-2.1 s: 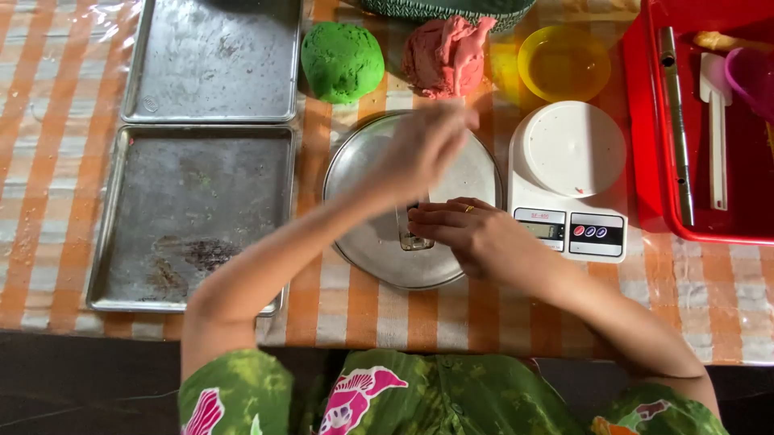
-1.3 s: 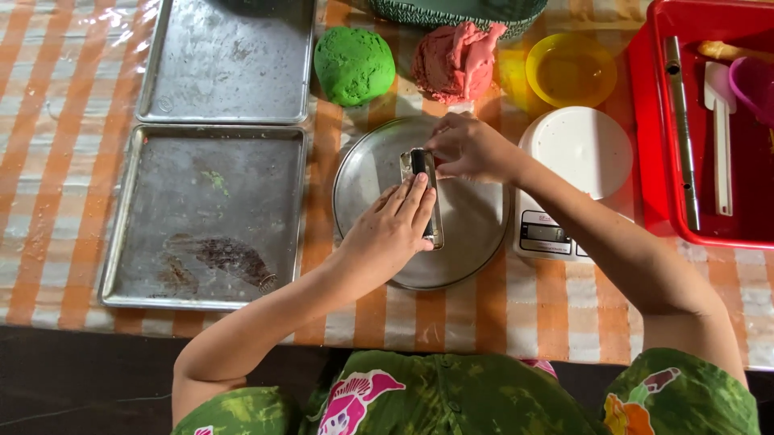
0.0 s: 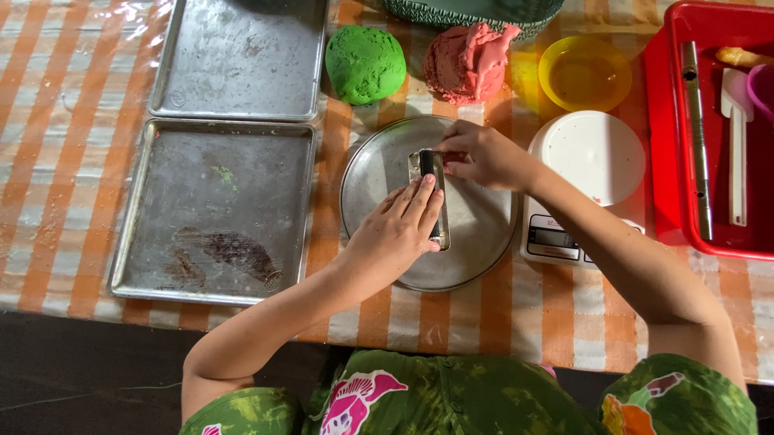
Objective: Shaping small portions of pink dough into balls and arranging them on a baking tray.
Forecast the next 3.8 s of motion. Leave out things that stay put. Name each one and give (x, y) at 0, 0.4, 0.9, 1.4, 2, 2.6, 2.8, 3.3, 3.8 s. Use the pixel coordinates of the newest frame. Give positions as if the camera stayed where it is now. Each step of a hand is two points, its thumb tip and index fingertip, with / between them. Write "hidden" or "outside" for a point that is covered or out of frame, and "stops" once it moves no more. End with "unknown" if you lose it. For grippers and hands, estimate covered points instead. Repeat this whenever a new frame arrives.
right hand: (444, 173)/(438, 154) (443, 188)/(441, 166) (448, 181)/(443, 172) (487, 101)/(469, 104) (512, 73)/(485, 79) (491, 123)/(477, 102) (450, 187)/(445, 166) (451, 176)/(448, 165) (445, 191)/(444, 174)

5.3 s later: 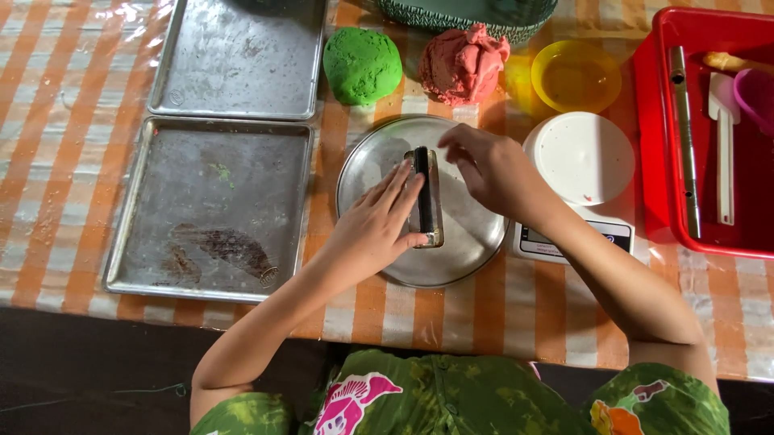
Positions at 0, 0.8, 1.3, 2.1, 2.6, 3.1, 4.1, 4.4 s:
metal cookie press mold with black handle: (423, 197) (424, 207) (425, 204) (423, 201) (439, 180) outside (493, 1) (493, 1)
left hand: (430, 240)/(421, 177) (412, 286)/(395, 216) (414, 287)/(396, 216) (416, 284)/(397, 216) (415, 284)/(397, 210) (413, 276)/(399, 211) (417, 165)/(418, 172) (414, 169)/(416, 178)
right hand: (453, 158)/(442, 147) (363, 155)/(359, 140) (371, 153)/(358, 142) (407, 191)/(400, 186) (411, 150)/(410, 134) outside (472, 224)/(468, 216) (467, 224)/(464, 217)

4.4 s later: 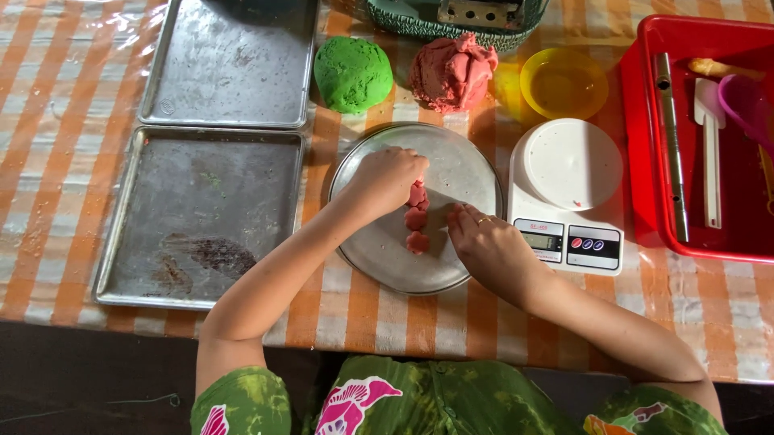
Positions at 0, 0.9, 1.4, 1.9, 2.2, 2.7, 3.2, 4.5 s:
flower-shaped pink dough piece: (418, 178) (420, 172) (418, 169) (414, 155) (433, 182) (436, 196) (430, 198) (427, 201)
left hand: (406, 177)/(409, 186) (409, 167)/(419, 168) (415, 171)/(420, 168) (410, 158)/(424, 146) (437, 188)/(446, 158) (442, 206)/(444, 175) (439, 202)/(444, 184) (437, 202)/(435, 188)
right hand: (459, 232)/(456, 225) (460, 230)/(454, 222) (459, 229)/(454, 222) (467, 218)/(455, 203) (459, 189)/(452, 179) (443, 204)/(443, 196) (461, 195)/(458, 183) (446, 193)/(441, 195)

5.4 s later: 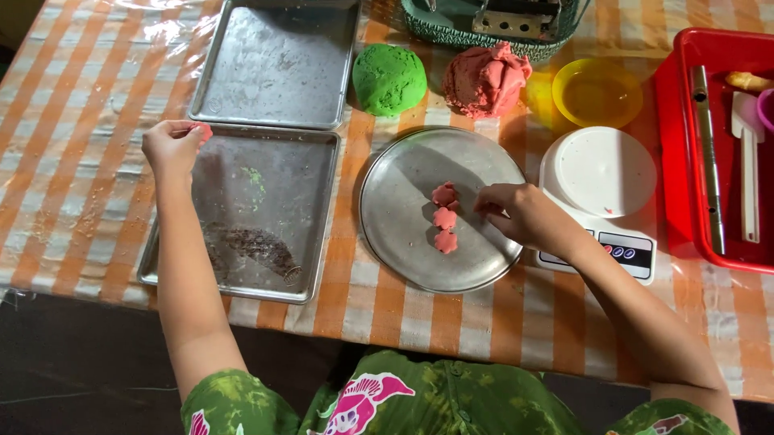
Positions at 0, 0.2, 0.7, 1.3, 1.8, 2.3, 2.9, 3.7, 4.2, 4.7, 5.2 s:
left hand: (202, 127)/(201, 125) (205, 134)/(210, 129) (185, 138)/(193, 134) (191, 138)/(192, 141) (439, 140)/(434, 142) (444, 109)/(444, 114) (491, 115)/(501, 118) (342, 101)/(353, 78) (218, 146)/(202, 129) (211, 139)/(196, 124) (214, 134)/(197, 120)
right hand: (489, 213)/(479, 215) (489, 212)/(479, 215) (492, 214)/(481, 217) (491, 214)/(480, 218) (494, 182)/(491, 168) (516, 170)/(515, 154) (525, 151)/(524, 122) (489, 205)/(470, 200) stops

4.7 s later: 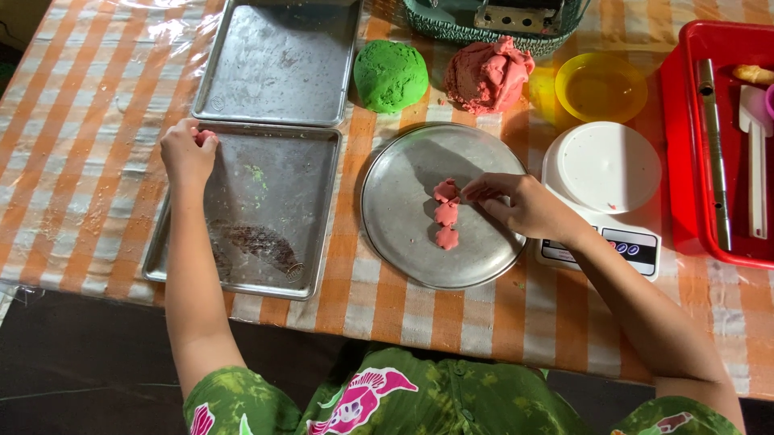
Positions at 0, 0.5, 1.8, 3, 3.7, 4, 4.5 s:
flower-shaped pink dough piece: (445, 191) (445, 191) (442, 190) (462, 180) (457, 182) (466, 179) (465, 189)
left hand: (210, 137)/(195, 122) (213, 132)/(196, 118) (443, 201)/(445, 173) (460, 176)/(472, 151) (458, 190)/(464, 161) (470, 190)/(470, 158) (469, 197)/(472, 165)
right hand: (483, 204)/(463, 194) (482, 205)/(462, 194) (480, 202)/(473, 188) (459, 207)/(454, 181) (474, 193)/(468, 182) (470, 194)/(468, 189) (483, 186)/(480, 182)

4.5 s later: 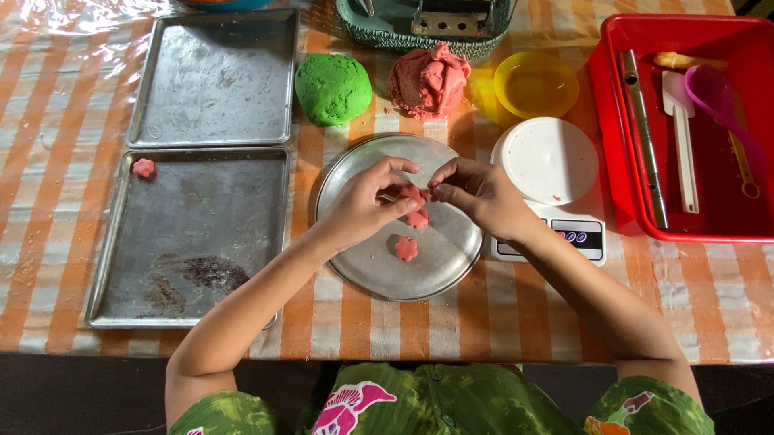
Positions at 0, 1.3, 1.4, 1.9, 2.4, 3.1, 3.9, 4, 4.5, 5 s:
flower-shaped pink dough piece: (411, 197) (223, 143) (149, 150) (134, 185) stops
flower-shaped pink dough piece: (416, 217) (416, 217) (416, 217) (416, 217) (416, 217) (416, 217) (411, 191) (413, 191) (424, 188) (421, 199)
left hand: (418, 203)/(418, 171) (232, 144)/(224, 137) (159, 153)/(150, 145) (130, 181)/(125, 182) (149, 184)/(138, 193) (243, 157)/(233, 147) (406, 192)/(411, 193) (411, 187)/(416, 189) (422, 179)/(420, 159) (423, 197)/(423, 187)

